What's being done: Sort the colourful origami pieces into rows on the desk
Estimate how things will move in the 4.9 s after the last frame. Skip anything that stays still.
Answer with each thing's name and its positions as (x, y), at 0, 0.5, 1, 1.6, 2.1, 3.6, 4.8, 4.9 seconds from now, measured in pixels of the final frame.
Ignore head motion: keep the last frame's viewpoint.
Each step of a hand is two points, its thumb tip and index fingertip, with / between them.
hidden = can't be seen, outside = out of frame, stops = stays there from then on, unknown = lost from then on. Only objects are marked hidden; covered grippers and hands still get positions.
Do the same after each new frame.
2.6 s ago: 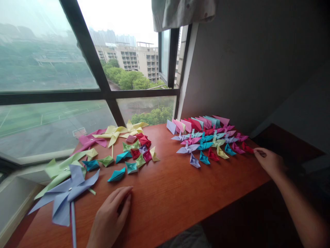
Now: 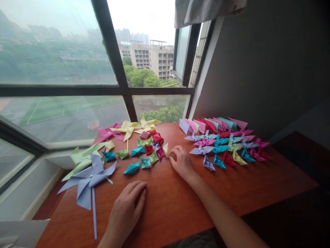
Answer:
yellow paper boat: (166, 150) (167, 155) (171, 183) (177, 196) (185, 190) (271, 151) stops
left hand: (145, 192)/(148, 185) (144, 192)/(148, 186) (146, 192)/(150, 186) (167, 198)/(170, 199) (167, 197)/(170, 198) stops
right hand: (172, 157)/(170, 155) (175, 160)/(172, 161) (182, 184)/(177, 187) (186, 196)/(182, 197) (198, 193)/(192, 194) (279, 159)/(276, 156) stops

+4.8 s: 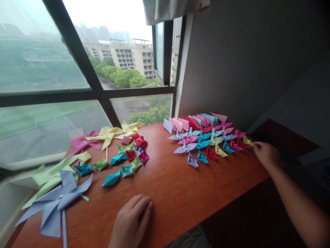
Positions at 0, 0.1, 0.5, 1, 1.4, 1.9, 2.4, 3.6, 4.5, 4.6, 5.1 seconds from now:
light teal paper boat: (127, 170) (127, 170) (127, 170) (127, 170) (127, 170) (125, 171) (127, 167) (207, 172) (202, 168) stops
left hand: (150, 206)/(153, 204) (151, 206)/(154, 204) (150, 206)/(153, 204) (150, 205)/(153, 204) (143, 200)/(148, 198) (132, 187)/(135, 182) (134, 191)/(137, 187) (141, 192)/(145, 190) stops
right hand: (255, 146)/(252, 145) (255, 146)/(252, 145) (255, 146)/(253, 144) (241, 141)/(240, 138) (173, 168)/(169, 167) (132, 178)/(131, 176) (135, 173)/(132, 173) (216, 182)/(211, 178) (211, 175)/(206, 171) (210, 175)/(207, 171) (208, 180)/(204, 175)

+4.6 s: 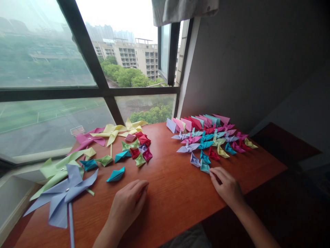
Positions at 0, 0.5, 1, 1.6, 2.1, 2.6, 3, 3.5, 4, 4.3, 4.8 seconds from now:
light green paper boat: (140, 161) (140, 161) (140, 161) (139, 162) (151, 186) (158, 193) (160, 192) (216, 166) (216, 166) stops
left hand: (145, 188)/(149, 186) (145, 188)/(149, 187) (113, 178)/(113, 173) (131, 181)/(133, 174) (141, 184)/(145, 180) (148, 192)/(153, 191) (148, 191)/(153, 191) stops
right hand: (213, 175)/(209, 171) (211, 179)/(207, 174) (161, 182)/(157, 178) (139, 172)/(139, 173) (159, 189)/(157, 193) (167, 194)/(164, 198) (171, 195)/(166, 197) (226, 175)/(223, 171) (224, 171)/(221, 168) (222, 168)/(219, 166) (221, 169)/(219, 164)

